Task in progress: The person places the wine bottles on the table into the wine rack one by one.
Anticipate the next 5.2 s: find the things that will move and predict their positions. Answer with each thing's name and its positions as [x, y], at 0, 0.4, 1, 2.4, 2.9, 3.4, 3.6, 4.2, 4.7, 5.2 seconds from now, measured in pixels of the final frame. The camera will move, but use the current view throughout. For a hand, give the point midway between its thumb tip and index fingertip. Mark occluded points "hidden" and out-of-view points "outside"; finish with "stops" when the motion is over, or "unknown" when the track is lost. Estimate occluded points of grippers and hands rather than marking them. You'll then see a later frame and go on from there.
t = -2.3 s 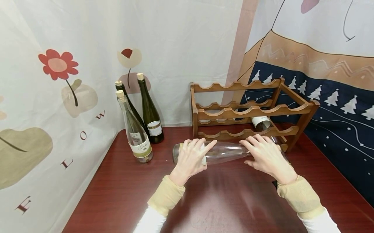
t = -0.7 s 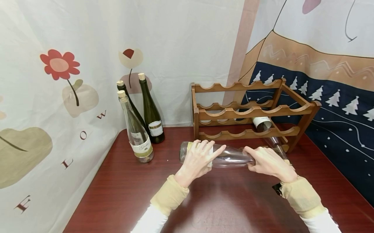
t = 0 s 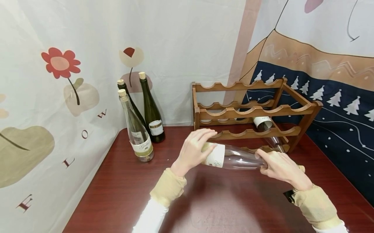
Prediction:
clear glass wine bottle with white and yellow label: [235, 158] [245, 161] [264, 164] [283, 164] [279, 161] [273, 158] [269, 156] [261, 149] [255, 143] [253, 141]
left hand: [212, 139] [200, 116] [198, 111] unknown
right hand: [255, 164] [267, 170] [290, 179] [306, 186] [301, 185] [291, 182] [287, 181] [275, 175] [268, 170] [263, 167]

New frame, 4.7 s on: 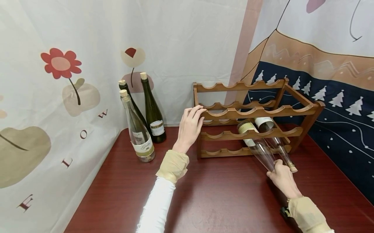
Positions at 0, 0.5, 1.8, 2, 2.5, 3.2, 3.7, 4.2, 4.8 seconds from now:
clear glass wine bottle with white and yellow label: [257, 144] [255, 142] [251, 137] stops
right hand: [269, 171] [265, 167] [257, 156] [256, 155] [256, 152] [257, 156] [258, 158] stops

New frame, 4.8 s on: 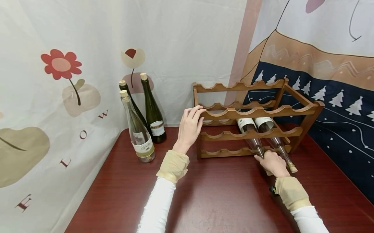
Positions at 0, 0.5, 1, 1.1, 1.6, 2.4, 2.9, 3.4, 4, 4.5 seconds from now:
left hand: [200, 113] [200, 113] [200, 113] [200, 113] [200, 113] [200, 113] [200, 113] [194, 111] [144, 119] [130, 126]
right hand: [257, 160] [258, 160] [258, 160] [258, 160] [258, 160] [259, 151] [253, 121] [248, 111] stops

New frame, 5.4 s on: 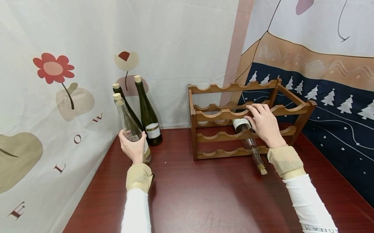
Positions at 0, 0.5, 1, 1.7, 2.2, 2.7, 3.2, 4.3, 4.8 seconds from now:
clear glass wine bottle with white and yellow label: [133, 133] [132, 131] [139, 129] [159, 135] [172, 136] [185, 140] [199, 145] [215, 157] [221, 155]
left hand: [128, 130] [129, 128] [136, 129] [157, 135] [168, 137] [181, 141] [194, 148] [211, 157] [214, 157]
right hand: [242, 112] [241, 112] [242, 112] [242, 111] [239, 113] [227, 117] [220, 127] [230, 138] [241, 139]

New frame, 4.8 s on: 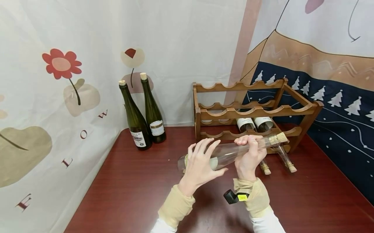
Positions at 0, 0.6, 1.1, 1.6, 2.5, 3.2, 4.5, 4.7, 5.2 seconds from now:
clear glass wine bottle with white and yellow label: [226, 154] [238, 151] [236, 151] [227, 144] [219, 146] [222, 149] [224, 152] [224, 152] [230, 154]
left hand: [219, 156] [211, 155] [206, 154] [199, 150] [193, 148] [195, 147] [197, 147] [197, 147] [206, 155]
right hand: [246, 138] [266, 137] [265, 136] [252, 128] [240, 144] [237, 151] [241, 157] [242, 158] [248, 160]

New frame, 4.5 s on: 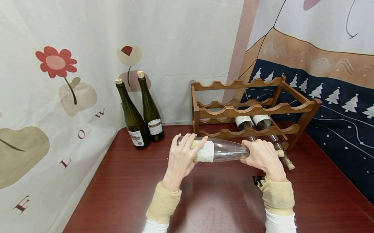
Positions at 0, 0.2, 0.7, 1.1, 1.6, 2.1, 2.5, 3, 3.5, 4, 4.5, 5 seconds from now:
clear glass wine bottle with white and yellow label: [223, 151] [223, 151] [229, 152] [235, 157] [248, 162] [257, 168] [263, 169] [265, 169] [260, 165] [252, 160] [242, 154] [236, 147]
left hand: [196, 146] [196, 147] [205, 154] [208, 149] [202, 128] [203, 115] [203, 114] [201, 112] stops
right hand: [241, 156] [241, 156] [248, 158] [255, 165] [267, 176] [278, 187] [285, 192] [287, 194] [277, 190] [264, 184] [252, 177] [243, 171]

